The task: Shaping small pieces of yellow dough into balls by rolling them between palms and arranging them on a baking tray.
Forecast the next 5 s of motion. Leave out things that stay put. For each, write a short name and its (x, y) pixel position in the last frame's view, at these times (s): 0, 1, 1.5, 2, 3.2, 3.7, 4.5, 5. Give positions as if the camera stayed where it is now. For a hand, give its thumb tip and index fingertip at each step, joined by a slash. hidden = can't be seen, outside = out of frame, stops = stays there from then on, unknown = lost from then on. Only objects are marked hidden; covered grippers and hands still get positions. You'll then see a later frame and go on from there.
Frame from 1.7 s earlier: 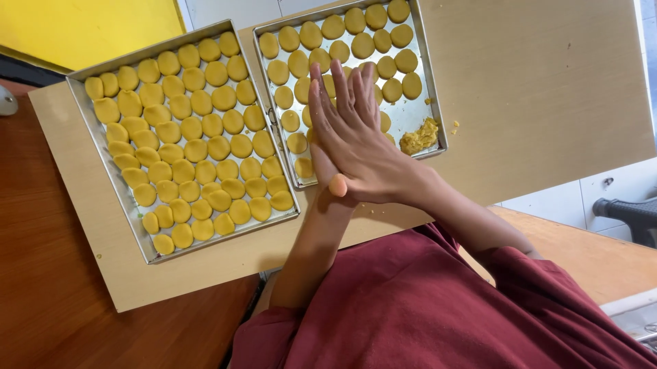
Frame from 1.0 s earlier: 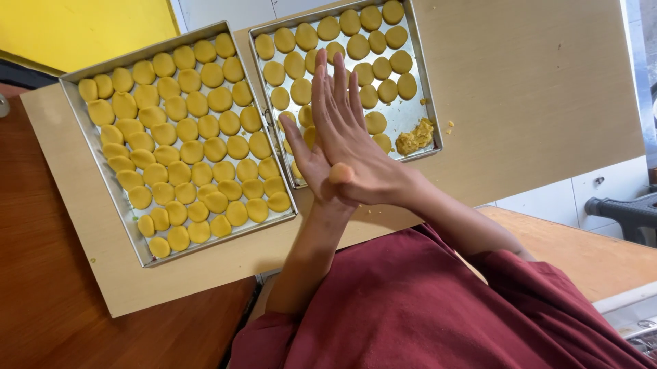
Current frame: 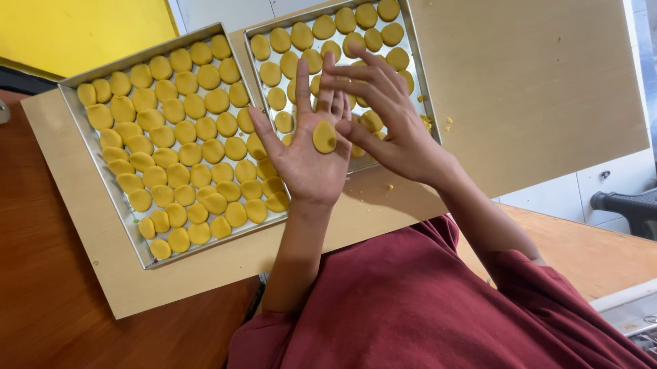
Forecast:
yellow dough disc: (324, 137) (392, 101) (391, 116) stops
yellow dough disc: hidden hidden hidden hidden hidden hidden (430, 109) (362, 129)
left hand: (250, 109)/(305, 54) (256, 106)/(294, 64) (258, 105)/(297, 67) (265, 101)/(306, 65) (294, 88)/(338, 67) (306, 83)/(349, 63) (311, 90)/(348, 70) (349, 86)/(381, 74)
right hand: (338, 126)/(325, 80) (391, 98)/(394, 84) (390, 112)/(395, 112) (428, 138)/(414, 124) (428, 134)/(409, 132) (431, 125)/(417, 127) (425, 115)/(432, 102) (380, 130)/(367, 114)

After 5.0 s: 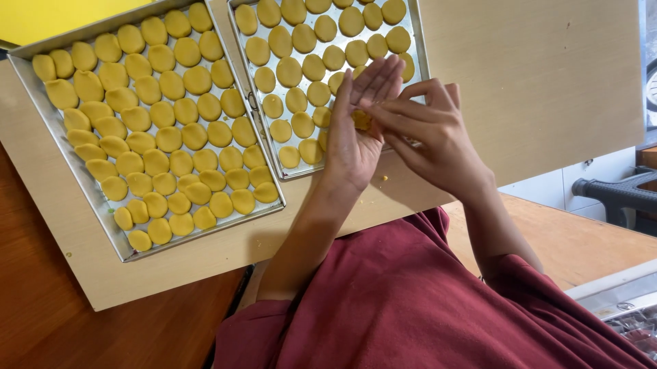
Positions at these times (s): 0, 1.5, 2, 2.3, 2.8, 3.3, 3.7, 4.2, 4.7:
yellow dough disc: (360, 120) (336, 118) (352, 122) (351, 123) (343, 119) (338, 116) (337, 109) (319, 97) (332, 94)
left hand: (348, 72)/(384, 60) (311, 70)/(347, 55) (331, 80)/(373, 63) (343, 80)/(375, 62) (320, 75)/(360, 56) (317, 75)/(349, 55) (320, 69)/(350, 50) (289, 61)/(321, 33) (310, 58)/(340, 31)
right hand: (381, 122)/(367, 105) (425, 134)/(424, 130) (391, 119)/(391, 111) (361, 132)/(353, 124) (402, 119)/(394, 96) (417, 142)/(411, 124) (414, 140)/(417, 129) (428, 123)/(423, 108) (373, 85)/(365, 67)

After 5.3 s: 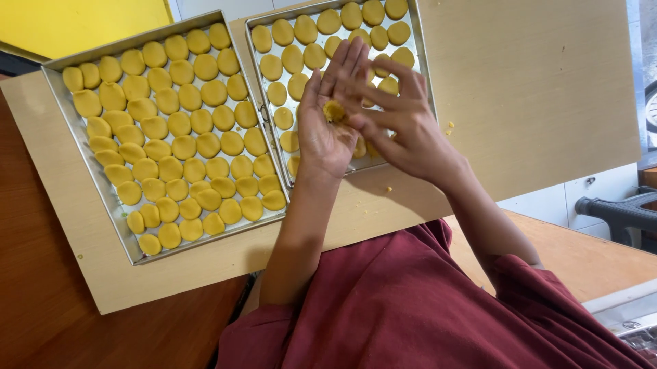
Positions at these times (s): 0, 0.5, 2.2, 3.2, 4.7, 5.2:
yellow dough disc: (334, 111) hidden hidden hidden (342, 121) (340, 123)
left hand: (319, 69)/(346, 46) (327, 79)/(359, 45) (326, 73)/(373, 59) (307, 85)/(327, 45) (291, 87)/(344, 49) (294, 86)/(347, 50)
right hand: (351, 121)/(334, 96) (333, 175)/(306, 82) (343, 172)/(318, 82) (340, 172)/(316, 52) (341, 141)/(329, 77) (344, 133)/(333, 68)

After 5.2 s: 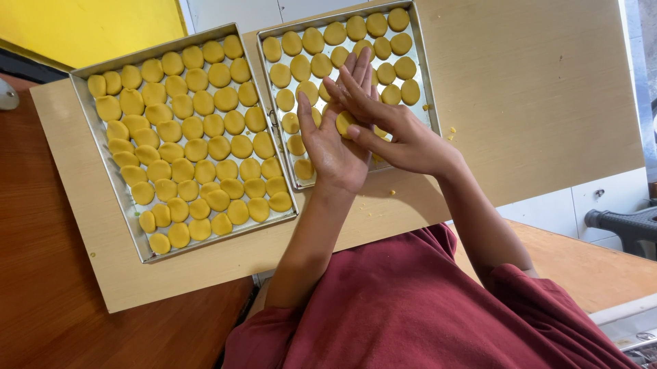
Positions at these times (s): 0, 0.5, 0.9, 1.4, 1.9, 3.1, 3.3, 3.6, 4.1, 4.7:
yellow dough disc: (346, 124) (346, 124) (351, 130) (355, 134) (354, 131) (419, 118) (416, 117) stops
left hand: (303, 90)/(353, 57) (304, 88)/(353, 56) (311, 87)/(365, 71) (322, 85)/(374, 82) (328, 86)/(374, 85) (314, 88)/(359, 72) (314, 87)/(358, 73) (314, 88)/(356, 73) (312, 90)/(348, 73) (308, 90)/(341, 72)
right hand: (350, 133)/(340, 71) (344, 136)/(326, 96) (358, 134)/(341, 125) (359, 134)/(352, 131) (356, 136)/(354, 134) (421, 112)/(425, 112) (417, 111)/(420, 113) (416, 123)/(419, 109) (407, 142)/(401, 132) (415, 148)/(406, 143)

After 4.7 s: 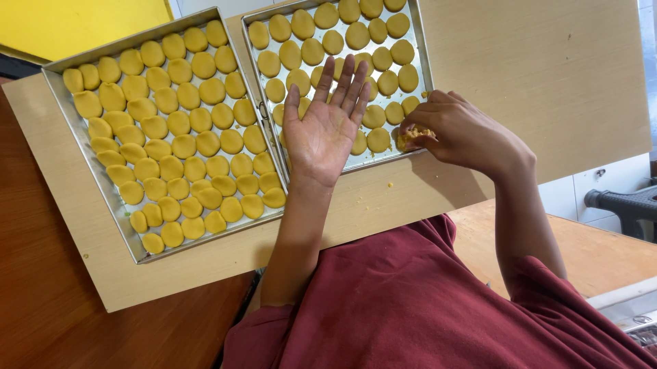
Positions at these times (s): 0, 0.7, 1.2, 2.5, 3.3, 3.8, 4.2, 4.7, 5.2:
crumbly yellow dough lump: (416, 134) (412, 114) (409, 140) (409, 133) (409, 133) (413, 135) (414, 134) (406, 90) (395, 91)
small yellow dough piece: hidden hidden hidden (358, 138) (325, 129) stops
left hand: (296, 82)/(331, 60) (289, 87)/(318, 66) (291, 89)/(318, 68) (334, 91)/(372, 71) (303, 86)/(325, 65) (306, 86)/(324, 67) (304, 87)/(321, 68) (308, 86)/(325, 68) (310, 87)/(326, 68)
right hand: (412, 140)/(402, 135) (416, 111)/(406, 100) (418, 134)/(404, 140) (359, 142)/(362, 129) (410, 121)/(398, 113) (408, 150)/(413, 126) (407, 149)/(416, 128) (413, 102)/(411, 81) (407, 101)/(398, 75)

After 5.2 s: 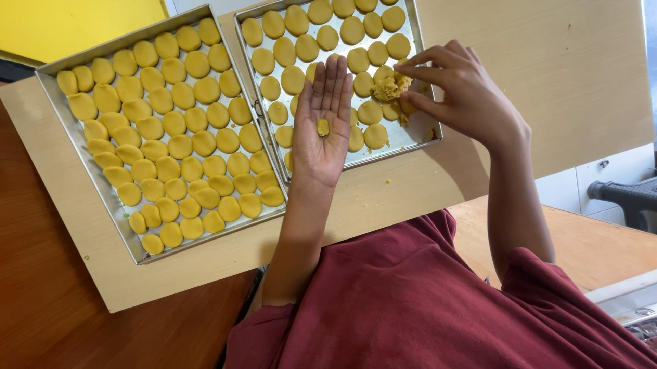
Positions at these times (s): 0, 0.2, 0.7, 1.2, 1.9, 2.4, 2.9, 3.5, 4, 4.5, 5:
crumbly yellow dough lump: (391, 86) (389, 88) (389, 88) (389, 88) (389, 88) (389, 88) (387, 92) (388, 91) (377, 100) stops
small yellow dough piece: (322, 127) (323, 127) (324, 128) (333, 133) (341, 132) (328, 132) (331, 132) (329, 130) (323, 122) (321, 105) (320, 117)
left hand: (305, 84)/(321, 64) (306, 85)/(322, 65) (309, 87)/(324, 66) (319, 89)/(339, 70) (319, 89)/(351, 68) (307, 91)/(332, 66) (312, 91)/(335, 69) (310, 87)/(335, 66) (317, 67)/(351, 51) (295, 64)/(333, 48) (295, 72)/(331, 59)
right hand: (404, 97)/(394, 70) (412, 109)/(414, 100) (401, 133)/(406, 125) (399, 122)/(400, 114) (366, 131)/(357, 115) (408, 96)/(405, 75) (406, 99)/(406, 86) (404, 88)/(403, 79) (325, 129)/(321, 116) (351, 144)/(335, 106) (412, 98)/(410, 57)

